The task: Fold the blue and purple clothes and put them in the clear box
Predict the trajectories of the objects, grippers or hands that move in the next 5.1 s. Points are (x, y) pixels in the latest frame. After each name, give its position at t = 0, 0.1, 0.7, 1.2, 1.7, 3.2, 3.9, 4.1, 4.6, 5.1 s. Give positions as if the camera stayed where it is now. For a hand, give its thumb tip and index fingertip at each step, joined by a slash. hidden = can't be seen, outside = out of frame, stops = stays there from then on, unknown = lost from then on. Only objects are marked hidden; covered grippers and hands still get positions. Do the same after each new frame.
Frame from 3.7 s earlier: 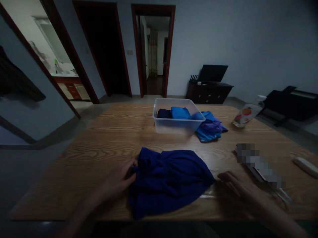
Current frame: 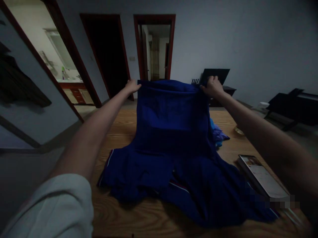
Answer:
dark blue polo shirt: (175, 155) (176, 157) (177, 157) (177, 163) (176, 162) (173, 160) stops
left hand: (142, 85)/(138, 80) (143, 96)/(141, 87) (121, 196)/(125, 192) (121, 233)/(126, 207) (134, 210)/(136, 202) (156, 222)/(165, 209) (139, 200)/(144, 190) (138, 201)/(147, 192) (149, 213)/(158, 202) (158, 220)/(168, 208)
right hand: (202, 84)/(207, 83) (199, 94)/(208, 86) (208, 216)/(198, 214) outside/(204, 217) outside/(212, 233) (211, 221)/(208, 222) (221, 222)/(216, 203) (217, 218)/(210, 203) (212, 212)/(203, 200) (194, 216)/(191, 214)

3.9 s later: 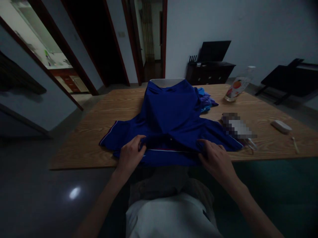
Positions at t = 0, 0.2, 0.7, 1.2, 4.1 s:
left hand: (142, 143)/(145, 138) (141, 144)/(147, 138) (150, 153)/(156, 145) (157, 156)/(164, 148) (104, 130)/(105, 131)
right hand: (201, 151)/(198, 141) (199, 151)/(195, 143) (196, 149)/(190, 142) (182, 150)/(181, 151) (231, 136)/(231, 140)

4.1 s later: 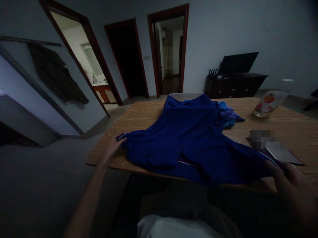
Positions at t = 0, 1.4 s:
left hand: (128, 136)/(129, 137) (150, 159)/(162, 149)
right hand: (264, 159)/(264, 163) (203, 160)/(194, 153)

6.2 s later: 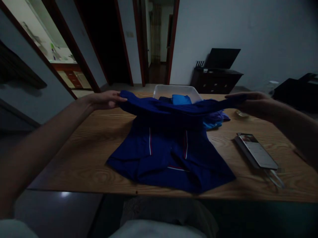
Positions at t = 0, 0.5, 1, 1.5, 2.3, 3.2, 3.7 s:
dark blue polo shirt: (171, 140) (171, 152) (171, 157) (170, 155) (168, 151) (169, 159) (169, 160)
left hand: (128, 102)/(131, 101) (110, 164)/(112, 162) (115, 155)/(120, 150) (142, 122)/(140, 118) (124, 109)/(124, 112) (100, 163)/(106, 162) (124, 138)/(122, 137)
right hand: (235, 102)/(227, 98) (240, 172)/(241, 174) (232, 169)/(225, 163) (200, 126)/(197, 122) (212, 117)/(208, 115) (240, 182)/(228, 177) (210, 149)/(213, 147)

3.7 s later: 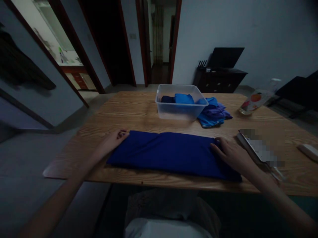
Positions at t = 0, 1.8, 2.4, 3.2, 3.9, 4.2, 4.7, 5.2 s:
dark blue polo shirt: (171, 154) (168, 154) (177, 152) (178, 153) (172, 151) (170, 152) (170, 148) (173, 157)
left hand: (129, 134)/(127, 133) (126, 144)/(120, 144) (145, 136)/(141, 133) (162, 159)/(160, 143) (156, 152)/(157, 141) (149, 145)/(145, 139) (154, 141)/(148, 134) (137, 160)/(143, 151)
right hand: (211, 144)/(214, 142) (210, 152)/(221, 145) (212, 154)/(220, 146) (208, 149)/(209, 148) (202, 149)/(198, 139) (190, 146)/(192, 143) (190, 142)/(196, 140) unknown

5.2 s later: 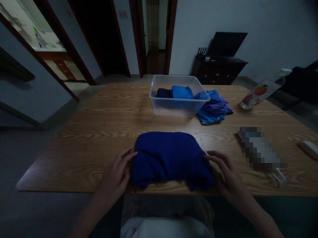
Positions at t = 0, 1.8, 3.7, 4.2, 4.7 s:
dark blue polo shirt: (170, 159) (172, 151) (173, 167) (181, 162) (177, 140)
left hand: (129, 165)/(137, 154) (156, 140)/(162, 141) (167, 146)/(173, 146) (173, 146)/(173, 139) (177, 130)/(170, 122)

